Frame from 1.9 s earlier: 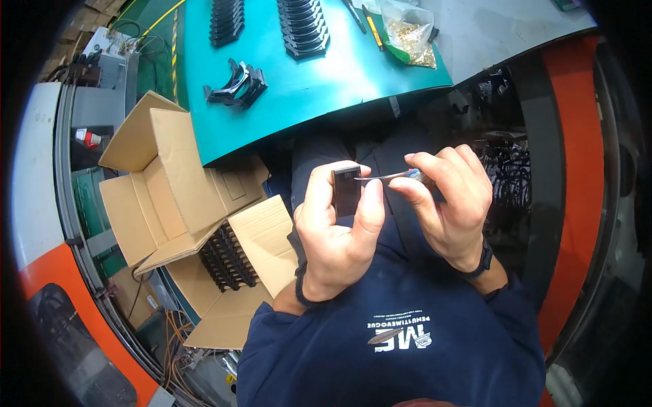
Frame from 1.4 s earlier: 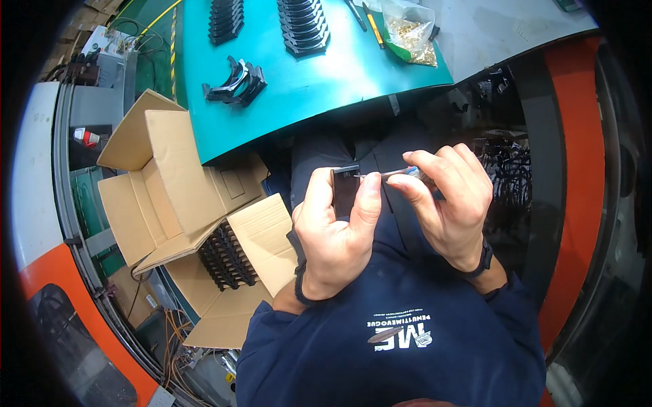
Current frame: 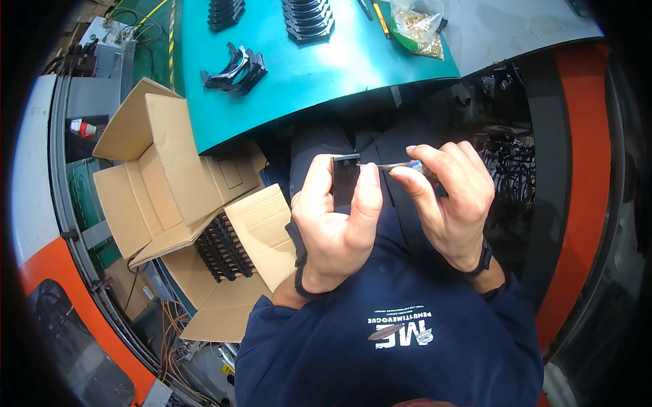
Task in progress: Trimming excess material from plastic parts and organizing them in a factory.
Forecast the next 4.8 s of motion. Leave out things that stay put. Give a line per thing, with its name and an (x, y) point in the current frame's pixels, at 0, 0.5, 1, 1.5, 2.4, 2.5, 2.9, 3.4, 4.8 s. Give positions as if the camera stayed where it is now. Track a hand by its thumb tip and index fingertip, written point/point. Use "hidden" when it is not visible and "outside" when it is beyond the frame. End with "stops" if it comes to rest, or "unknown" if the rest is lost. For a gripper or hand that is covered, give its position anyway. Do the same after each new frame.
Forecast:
trimming knife with taped handle: (413, 165) (413, 165) (412, 164) (412, 163) (427, 157) (408, 158) (452, 166) (437, 170) (430, 198)
black curved plastic clamp: (345, 180) (347, 183) (344, 180) (345, 179) (334, 173) (340, 171) (374, 164) (364, 185) (377, 169)
left hand: (371, 170)/(361, 175) (374, 169)/(362, 172) (372, 168)/(360, 171) (374, 166)/(360, 168) (313, 143)/(341, 170) (299, 140)/(331, 171) (336, 164)/(335, 124) (341, 152)/(359, 141) (361, 153)/(372, 137)

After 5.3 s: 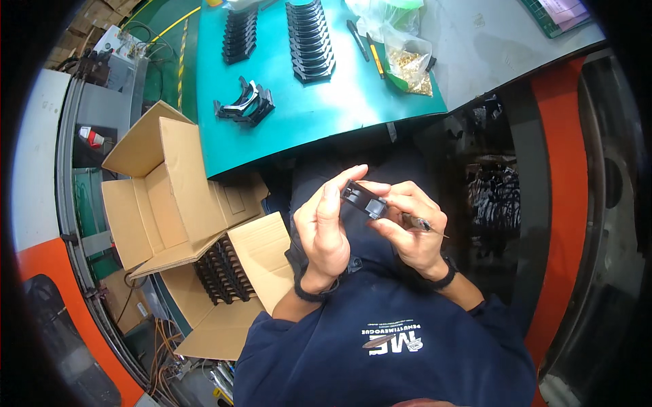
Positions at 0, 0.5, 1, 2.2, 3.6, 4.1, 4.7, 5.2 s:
trimming knife with taped handle: (418, 223) (414, 231) (430, 184) (423, 179) (402, 170) (434, 183) (436, 196) (424, 199)
black curved plastic clamp: (364, 200) (364, 203) (400, 180) (365, 160) (316, 87) stops
black curved plastic clamp: (246, 102) (246, 102) (246, 102) (246, 102) (336, 147) (370, 206) (369, 208) (384, 209)
left hand: (324, 186)/(359, 168) (347, 184)/(361, 165) (376, 212)/(370, 188) (341, 157)/(333, 142) (325, 160)/(331, 149) (370, 225)/(334, 169) (368, 229)/(327, 169) (394, 261)/(341, 208)
right hand: (371, 223)/(378, 198) (368, 217)/(377, 193) (410, 176)/(394, 180) (392, 169)/(415, 132) (385, 169)/(380, 151) (410, 179)/(389, 159) (393, 202)/(390, 171) (394, 213)/(374, 188)

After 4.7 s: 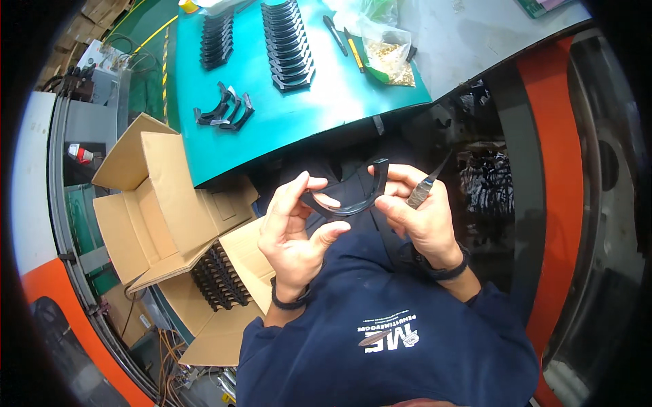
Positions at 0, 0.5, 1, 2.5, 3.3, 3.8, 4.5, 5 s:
trimming knife with taped handle: (421, 191) (408, 196) (406, 204) (435, 209) (485, 317) (473, 282) (430, 219) (438, 220)
black curved plastic clamp: (348, 211) (359, 210) (344, 214) (372, 184) (472, 325) hidden hidden hidden
black curved plastic clamp: (232, 112) (232, 112) (232, 112) (232, 112) (227, 109) (294, 121) (380, 222) (379, 215)
left hand: (351, 231)/(305, 173) (380, 263)/(316, 215) (333, 251)/(275, 185) (356, 215)/(334, 204) (224, 110)/(216, 108) (276, 141)/(280, 130) (376, 236)/(346, 186) (372, 235)/(336, 180)
right hand: (376, 201)/(372, 168) (377, 213)/(355, 188) (369, 232)/(368, 206) (385, 210)/(395, 181) (480, 320)/(482, 322) (463, 272)/(462, 269) (386, 236)/(392, 176) (396, 225)/(396, 185)

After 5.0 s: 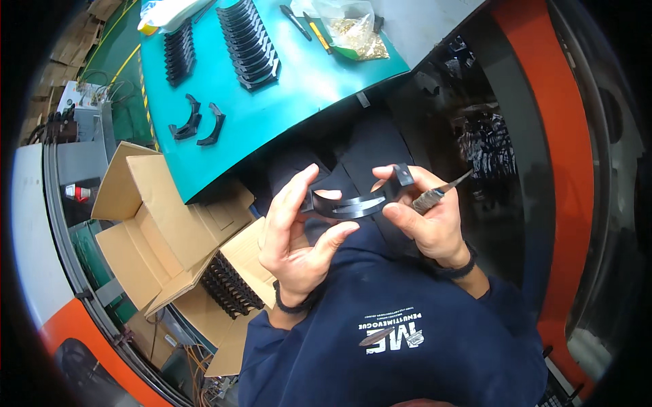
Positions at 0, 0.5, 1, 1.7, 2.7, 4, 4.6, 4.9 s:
trimming knife with taped handle: (430, 199) (422, 205) (404, 204) (409, 183) (405, 179) (354, 205) (360, 202) (392, 182)
black curved plastic clamp: (357, 207) (348, 206) (327, 203) (364, 187) (279, 211) (289, 230) (289, 230) (233, 192)
left hand: (358, 226)/(306, 175) (336, 210)/(308, 178) (333, 203)/(314, 159) (345, 245)/(340, 195) (300, 216)/(307, 204) (325, 214)/(309, 215) (319, 212)/(308, 217) (249, 171)/(257, 183)
right hand: (383, 212)/(378, 168) (395, 214)/(373, 177) (355, 223)/(352, 199) (382, 193)/(368, 177) (379, 188)/(383, 168) (351, 215)/(352, 175) (357, 209)/(356, 168) (389, 189)/(390, 161)

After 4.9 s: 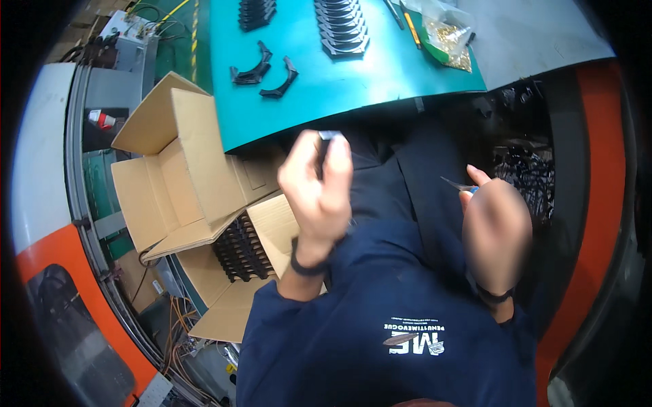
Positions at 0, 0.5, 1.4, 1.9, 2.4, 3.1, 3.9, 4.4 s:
trimming knife with taped handle: (468, 189) (457, 196) (442, 181) (465, 172) (479, 199) (483, 196) (462, 205) (476, 190)
black curved plastic clamp: (326, 151) (250, 28) stops
black curved plastic clamp: (260, 64) (260, 64) (267, 53) (452, 149) (431, 198) (430, 198) (409, 186) (435, 193)
left hand: (334, 135)/(336, 151) (261, 31)/(254, 20) (273, 60)/(264, 62) (408, 174)/(424, 155) (415, 213)/(370, 140) (413, 207)/(371, 137) (402, 190)/(395, 144) (380, 209)/(394, 141)
right hand: (461, 195)/(471, 169) (454, 199)/(460, 182) (440, 184)/(445, 172) (422, 173)/(432, 122) (428, 220)/(442, 140) (440, 202)/(446, 143) (419, 209)/(412, 196) (438, 185)/(428, 175)

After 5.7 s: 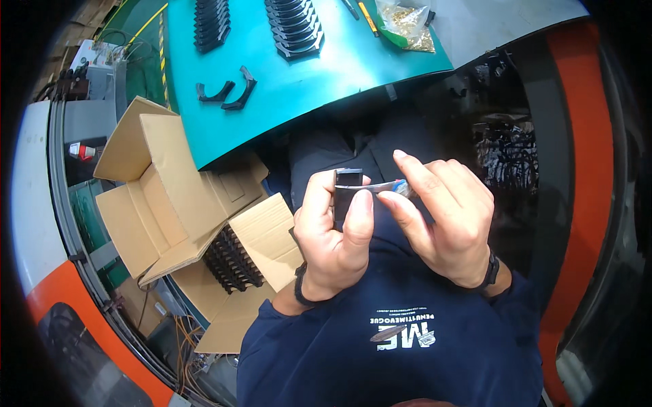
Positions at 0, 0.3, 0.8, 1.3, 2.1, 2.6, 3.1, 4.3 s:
trimming knife with taped handle: (395, 187) (387, 183) (385, 183) (416, 167) (426, 167) (417, 162) (425, 176) (422, 190)
black curved plastic clamp: (347, 197) (342, 196) (336, 196) (324, 176) (215, 47) (206, 55) stops
black curved plastic clamp: (216, 97) (216, 97) (216, 97) (216, 97) (216, 97) (204, 100) (402, 164) (383, 208)
left hand: (361, 196)/(355, 181) (355, 186)/(354, 183) (355, 184)/(352, 185) (316, 163)/(339, 183) (215, 55)/(213, 46) (206, 107)/(204, 99) (371, 181)/(384, 158) (354, 179)/(351, 153)
right hand: (387, 194)/(404, 157) (381, 194)/(395, 159) (377, 193)/(393, 159) (408, 174)/(421, 152) (425, 174)/(431, 160) (415, 168)/(419, 153) (381, 184)/(381, 152) (386, 200)/(366, 199)

